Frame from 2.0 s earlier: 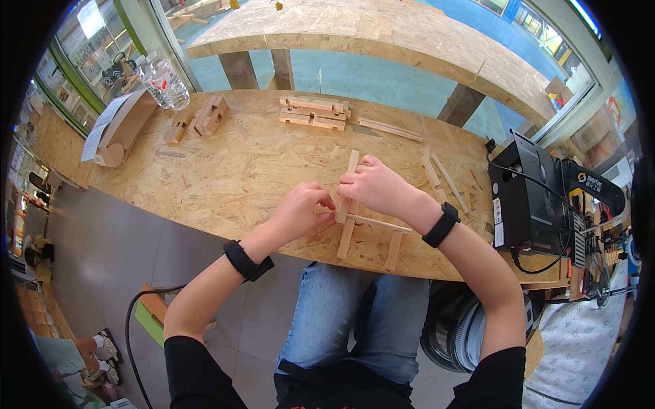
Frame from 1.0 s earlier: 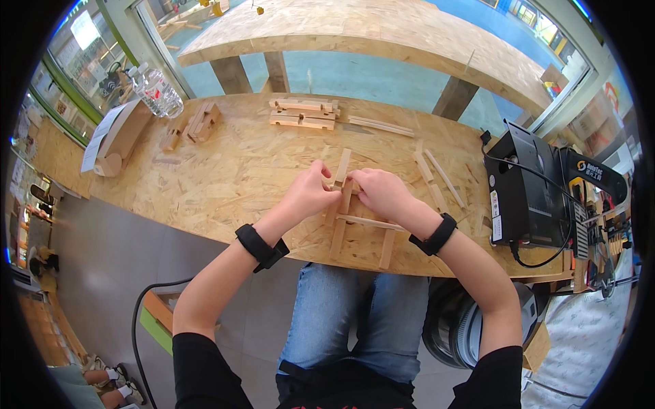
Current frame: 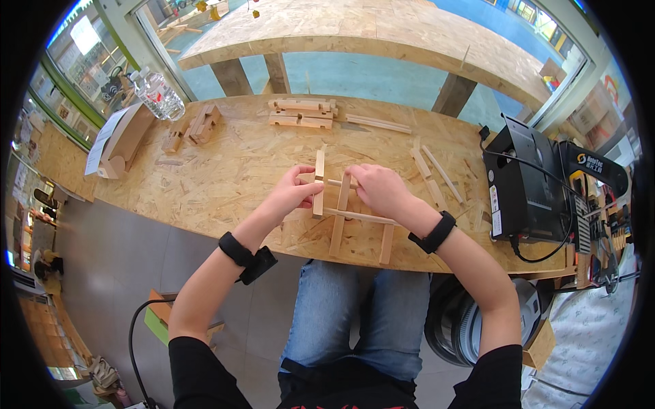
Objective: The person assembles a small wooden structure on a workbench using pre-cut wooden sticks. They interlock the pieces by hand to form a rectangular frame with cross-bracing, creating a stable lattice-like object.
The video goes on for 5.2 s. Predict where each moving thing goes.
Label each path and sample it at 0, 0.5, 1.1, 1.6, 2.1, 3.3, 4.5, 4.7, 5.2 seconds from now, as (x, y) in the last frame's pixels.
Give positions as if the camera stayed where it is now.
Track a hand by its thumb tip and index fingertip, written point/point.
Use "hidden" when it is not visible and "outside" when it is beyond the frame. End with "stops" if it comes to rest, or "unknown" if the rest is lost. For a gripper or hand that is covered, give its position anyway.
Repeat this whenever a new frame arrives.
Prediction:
notched wooden beam: (319, 183) (325, 184) (328, 187) stops
left hand: (322, 185)/(313, 170) (327, 186)/(319, 174) (330, 185)/(324, 178) (333, 188)/(324, 177) (336, 188)/(327, 178) (336, 206)/(330, 199) (337, 191)/(332, 177) (343, 192)/(327, 178) (343, 192)/(323, 179)
right hand: (359, 183)/(352, 175) (361, 183)/(354, 173) (359, 182)/(350, 171) (358, 182)/(350, 172) (359, 182)/(351, 172) (357, 183)/(351, 173) (347, 180)/(345, 175) (347, 181)/(343, 174) (422, 177)/(426, 164)

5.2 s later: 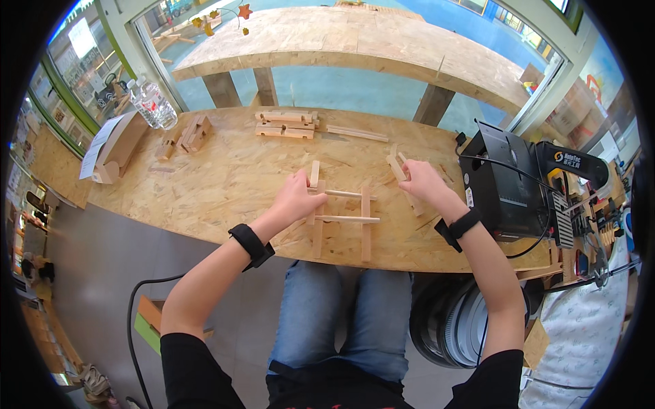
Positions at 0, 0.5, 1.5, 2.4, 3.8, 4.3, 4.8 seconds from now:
left hand: (324, 197)/(306, 186) (323, 187)/(323, 179) (337, 196)/(339, 194) (352, 201)/(360, 201) (363, 192)/(361, 189) stops
right hand: (400, 183)/(403, 170) (375, 201)/(378, 198) (371, 200)/(372, 194) (366, 220)/(367, 215) (364, 215)/(362, 211) (362, 217)/(360, 214) (396, 187)/(401, 181)

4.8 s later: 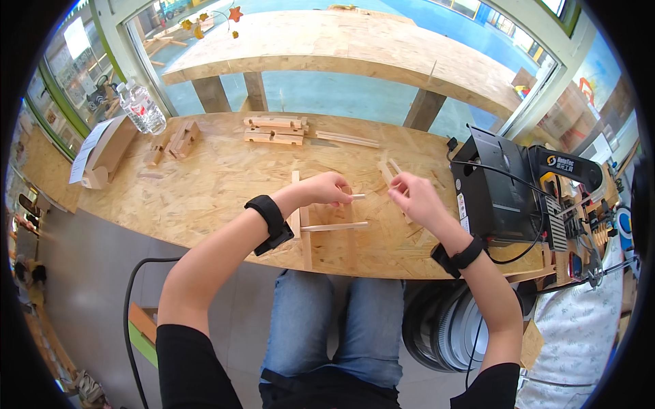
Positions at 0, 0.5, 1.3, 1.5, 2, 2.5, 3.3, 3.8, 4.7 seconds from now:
notched wooden beam: (395, 190) (397, 192) (368, 193) (367, 194) (365, 195) (379, 189) (377, 193) (370, 205) (359, 204)
right hand: (388, 193)/(394, 187) (395, 196)/(401, 188) (367, 207)/(368, 194) (368, 208)/(368, 194) (370, 208)/(368, 196) (383, 200)/(380, 187) (384, 199)/(377, 190) (375, 205)/(373, 193) (363, 211)/(362, 190)

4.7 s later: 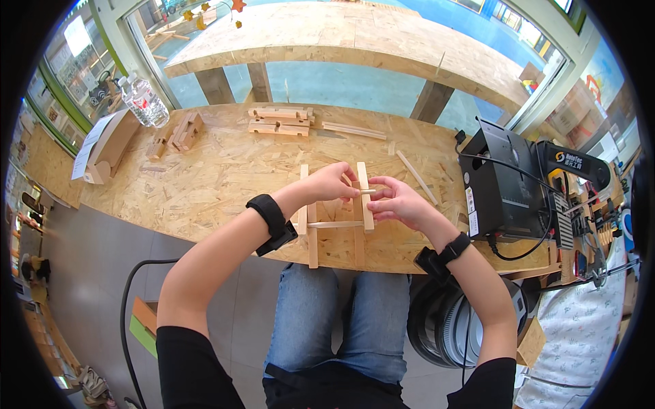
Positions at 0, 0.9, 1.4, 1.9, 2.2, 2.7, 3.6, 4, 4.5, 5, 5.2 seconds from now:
left hand: (357, 193)/(353, 183) (360, 193)/(354, 179) (361, 193)/(355, 180) (361, 193)/(355, 181) (361, 193)/(356, 181) (346, 170)/(343, 165) (320, 224)/(309, 227) (319, 222)/(307, 220) (322, 198)/(309, 184) (320, 200)/(302, 181) (326, 212)/(300, 189)
right hand: (370, 204)/(368, 182) (369, 210)/(373, 202) (368, 212)/(374, 225) (369, 212)/(375, 224) (369, 212)/(373, 225) (368, 214)/(374, 226) (354, 209)/(370, 207) (358, 210)/(375, 206) (354, 194)/(363, 183) (382, 178)/(393, 155) (420, 172)/(424, 160)

